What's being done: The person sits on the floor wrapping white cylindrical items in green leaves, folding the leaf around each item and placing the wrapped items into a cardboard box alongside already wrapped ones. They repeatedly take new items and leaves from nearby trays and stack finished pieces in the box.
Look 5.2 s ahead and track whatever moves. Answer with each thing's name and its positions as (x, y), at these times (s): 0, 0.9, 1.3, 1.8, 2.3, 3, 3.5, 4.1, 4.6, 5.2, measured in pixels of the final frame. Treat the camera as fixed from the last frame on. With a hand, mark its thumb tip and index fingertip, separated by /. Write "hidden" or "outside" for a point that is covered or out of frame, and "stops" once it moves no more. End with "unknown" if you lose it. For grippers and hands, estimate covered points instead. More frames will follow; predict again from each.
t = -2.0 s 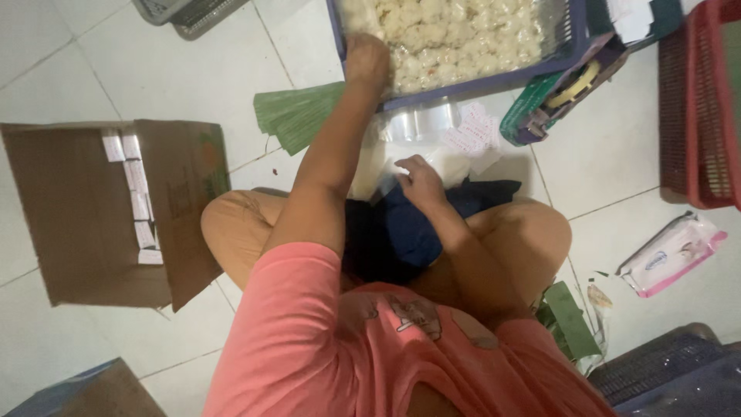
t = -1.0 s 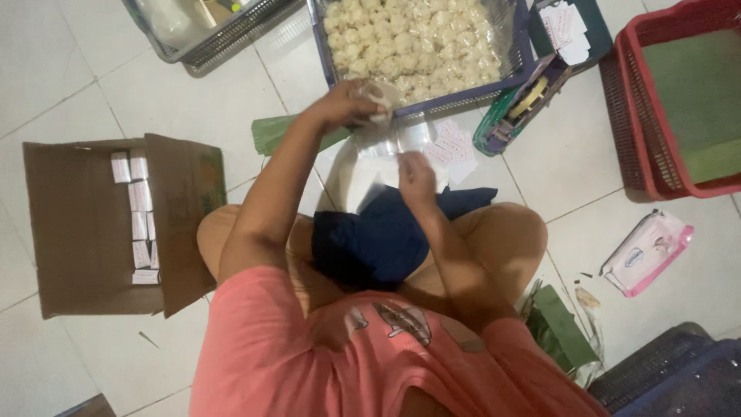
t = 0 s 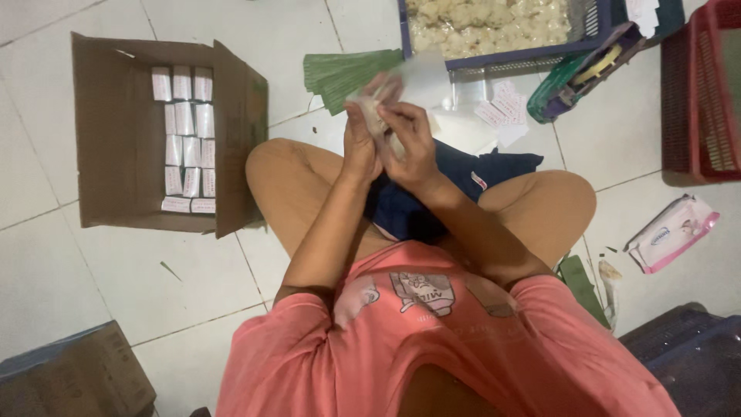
white rice ball: (374, 117) (412, 107) (407, 120) (379, 104) (416, 90) hidden hidden hidden hidden hidden
translucent plastic sheet: (408, 88) (427, 91) (405, 116) (375, 101) (411, 90) hidden hidden hidden hidden hidden
green banana leaf piece: (353, 81) (353, 81) (353, 81) (364, 71) (335, 84) (401, 118) (399, 99) (402, 123) (439, 96) (430, 92)
left hand: (346, 105)/(380, 76) (422, 109)/(418, 78) (393, 101)/(388, 101) (339, 64)/(316, 43) (313, 67)/(313, 61) (374, 88)/(385, 76) (402, 94)/(391, 74) (404, 98)/(397, 94) (434, 34)/(416, 42) (416, 45)/(410, 46)
right hand: (383, 139)/(385, 109) (418, 116)/(424, 98) (407, 124)/(414, 100) (387, 103)/(376, 102) (415, 91)/(422, 78) (399, 110)/(395, 104) (409, 101)/(427, 73) (412, 105)/(422, 90) (455, 62)/(471, 44) (442, 57)/(447, 43)

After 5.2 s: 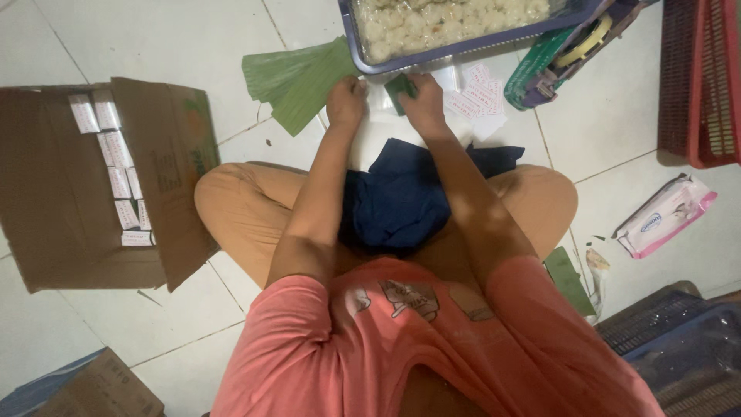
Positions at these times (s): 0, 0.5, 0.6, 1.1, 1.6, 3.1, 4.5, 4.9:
green banana leaf piece: (399, 93) (387, 122) (373, 141) (346, 252) (339, 264) (330, 231) (363, 238) (380, 231)
clear plastic wrapper: (370, 95) (306, 160) (307, 180) (341, 248) (358, 255) (349, 220) (370, 230) (385, 222)
left hand: (366, 76)/(361, 76) (286, 149)/(287, 149) (288, 169)/(290, 166) (338, 250)/(328, 228) (343, 248)/(335, 228) (337, 224)/(322, 194) (348, 224)/(350, 216) (360, 215)/(359, 208)
right hand: (398, 88)/(402, 69) (386, 114)/(397, 99) (377, 134)/(390, 121) (361, 243)/(366, 234) (361, 257)/(362, 251) (423, 195)/(418, 186) (415, 204)/(420, 190) (534, 118)/(528, 111)

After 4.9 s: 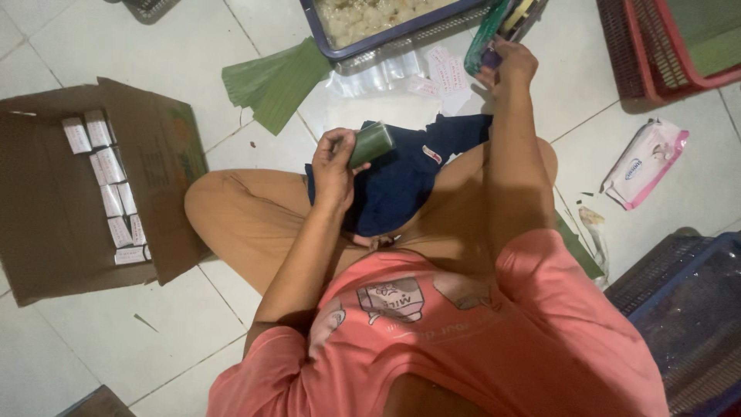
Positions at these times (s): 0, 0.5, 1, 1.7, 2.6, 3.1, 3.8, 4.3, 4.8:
green banana leaf piece: (370, 145) (349, 140) (353, 130) (355, 126) (338, 136) (342, 137) (316, 189) (306, 225) (194, 221)
clear plastic wrapper: (375, 141) (353, 137) (359, 125) (360, 122) (343, 131) (347, 134) (316, 184) (305, 223) (193, 221)
white label with red print: hidden hidden hidden hidden hidden hidden (310, 177) (301, 218) hidden
left hand: (349, 136)/(348, 134) (335, 144)/(329, 138) (337, 128)/(333, 126) (337, 122)/(335, 120) (317, 129)/(318, 128) (318, 135)/(320, 132) (320, 211)/(313, 206) (302, 250)/(294, 239) (191, 242)/(174, 228)
right hand: (501, 38)/(495, 36) (512, 51)/(506, 59) (505, 11)/(510, 26) (501, 11)/(504, 13) (508, 12)/(504, 9) (481, 39)/(482, 40) (354, 179)/(353, 180) (325, 227)/(308, 201) (209, 213)/(199, 205)

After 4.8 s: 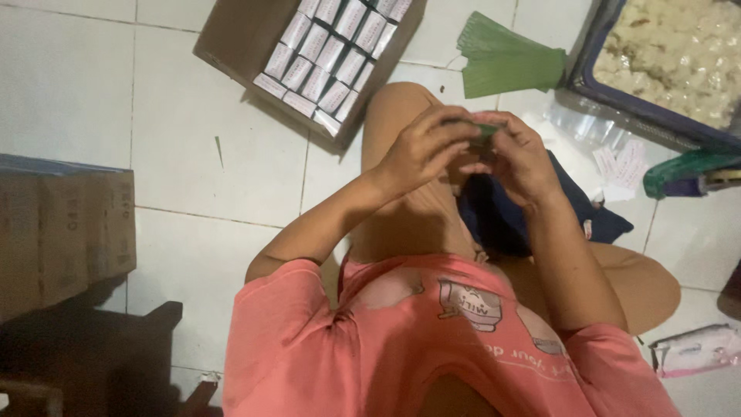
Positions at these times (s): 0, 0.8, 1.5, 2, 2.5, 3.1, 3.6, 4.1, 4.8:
translucent plastic sheet: hidden hidden hidden (580, 141) (572, 141) (553, 140) (576, 123) outside (739, 71)
left hand: (466, 146)/(476, 125) outside outside (568, 142)/(552, 113) (564, 128)/(538, 128) (538, 144)/(532, 144) (559, 104)/(553, 111) outside (736, 76)/(736, 66)
right hand: (497, 137)/(481, 121) (424, 68)/(434, 32) (524, 132)/(529, 120) (624, 160)/(618, 163) (593, 151)/(591, 144) (569, 153)/(576, 137) (570, 152)/(576, 139) (573, 147)/(578, 135) (579, 139)/(583, 130)

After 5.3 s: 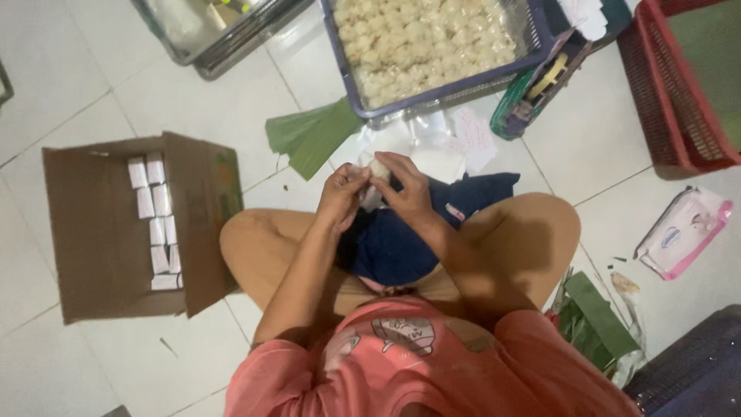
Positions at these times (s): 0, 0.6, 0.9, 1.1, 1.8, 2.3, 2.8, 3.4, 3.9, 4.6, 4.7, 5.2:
white rice ball: (379, 170) (322, 226) (321, 231) (326, 228) (332, 212) (355, 196) (363, 176) (379, 175) (310, 221) hidden hidden hidden
translucent plastic sheet: (370, 189) (317, 231) (333, 225) (334, 227) (337, 212) (348, 193) (358, 173) (373, 176) (315, 223) hidden hidden hidden
green banana leaf piece: (321, 141) (321, 141) (321, 141) (321, 141) (321, 141) (321, 141) (323, 135) (309, 162) (321, 208) (351, 180) (354, 178) (355, 184)
left hand: (365, 170)/(359, 169) (267, 217)/(333, 175) (284, 216)/(316, 186) (324, 228)/(317, 193) (343, 219)/(332, 181) (354, 188)/(345, 175) (306, 159)/(279, 149) (278, 172)/(279, 170) (273, 202)/(322, 185) (333, 216)/(320, 189) (336, 217)/(322, 187) (337, 204)/(330, 179)
right hand: (376, 177)/(383, 150) (319, 241)/(329, 223) (324, 267)/(329, 242) (339, 227)/(344, 219) (345, 223)/(344, 206) (355, 207)/(356, 183) (367, 186)/(365, 172) (377, 180)/(379, 167) (320, 224)/(321, 202) (341, 212)/(345, 189) (343, 208)/(353, 185) (347, 203)/(346, 189)

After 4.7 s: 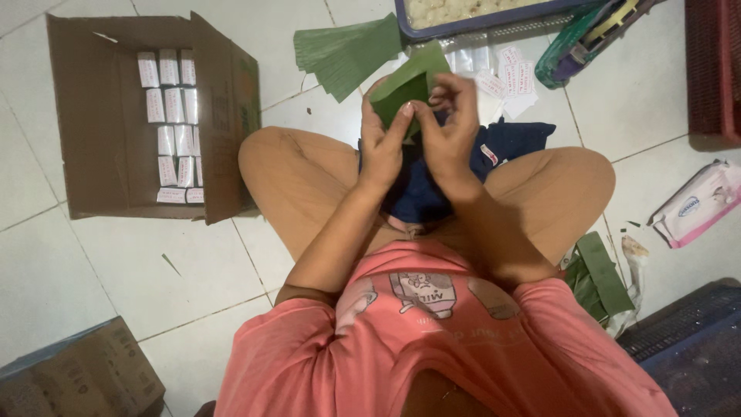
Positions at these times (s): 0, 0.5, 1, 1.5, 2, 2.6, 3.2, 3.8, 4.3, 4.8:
green banana leaf piece: (408, 88) (402, 97) (408, 107) (463, 69) (463, 63) (463, 69) (411, 85) (400, 113) (401, 121) (411, 118)
clear plastic wrapper: hidden hidden hidden (422, 46) (422, 46) (408, 61) (392, 95) (405, 119) (433, 110) (438, 107)
left hand: (406, 108)/(392, 77) (399, 103)/(392, 78) (401, 95)/(398, 90) (413, 23)/(406, 26) (433, 45)/(422, 22) (402, 35)/(394, 39) (379, 74)/(387, 77) (408, 115)/(394, 86) (411, 112)/(410, 102) (423, 106)/(421, 99)
right hand: (413, 102)/(430, 75) (410, 102)/(411, 88) (409, 107)/(419, 88) (467, 59)/(472, 38) (467, 56)/(480, 34) (463, 60)/(475, 51) (421, 85)/(436, 65) (415, 110)/(415, 104) (502, 76)/(506, 66) (495, 71)/(502, 64)

